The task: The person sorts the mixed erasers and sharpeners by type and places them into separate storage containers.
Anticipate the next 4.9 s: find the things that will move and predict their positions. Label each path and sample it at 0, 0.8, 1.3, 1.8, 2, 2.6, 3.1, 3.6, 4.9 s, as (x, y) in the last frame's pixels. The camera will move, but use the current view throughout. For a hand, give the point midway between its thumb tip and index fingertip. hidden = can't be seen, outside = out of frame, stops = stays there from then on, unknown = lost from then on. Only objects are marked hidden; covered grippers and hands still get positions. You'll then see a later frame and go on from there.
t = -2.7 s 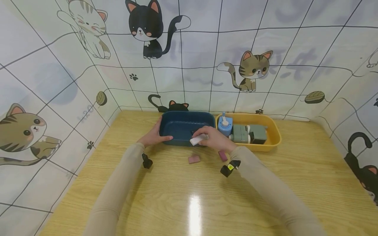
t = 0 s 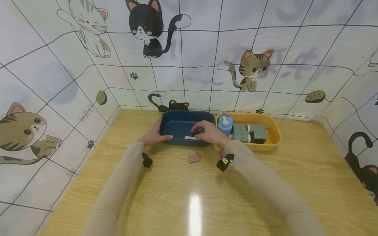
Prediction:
right hand: (196, 134) (195, 145) (192, 154) (193, 158) (193, 159) (192, 159) (190, 161) (189, 163) (187, 161)

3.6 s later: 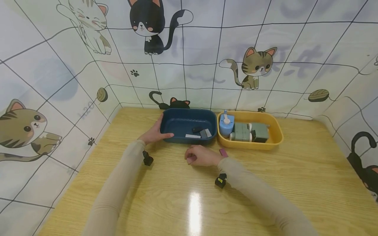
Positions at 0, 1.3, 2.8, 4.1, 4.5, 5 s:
light pink eraser: (191, 159) (191, 157) (192, 140) (192, 128) (191, 129) (192, 131)
right hand: (190, 162) (188, 159) (189, 144) (192, 129) stops

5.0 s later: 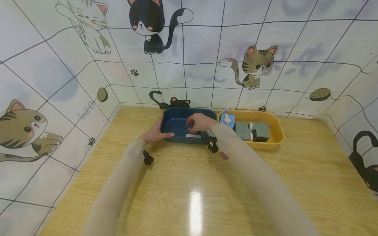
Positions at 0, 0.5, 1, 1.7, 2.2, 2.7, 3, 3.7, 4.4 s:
right hand: (190, 129) (191, 130) (194, 132) (202, 141) (208, 145) (214, 151) (218, 154) (223, 157) (223, 157)

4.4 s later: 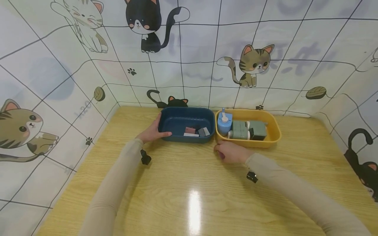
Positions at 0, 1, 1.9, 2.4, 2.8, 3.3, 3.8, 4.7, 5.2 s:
dark magenta eraser: (221, 155) (211, 154) (201, 145) (199, 138) (198, 132) (196, 125) (194, 120) (191, 120) (185, 122)
right hand: (221, 156) (210, 157) (200, 147) (197, 141) (197, 137) (196, 129) (194, 124) (191, 120) (185, 121)

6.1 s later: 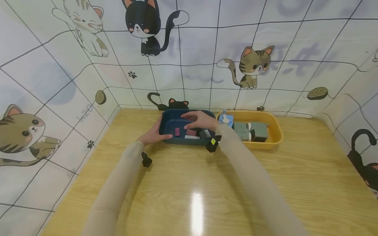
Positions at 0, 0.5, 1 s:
right hand: (185, 122) (196, 128) (212, 130)

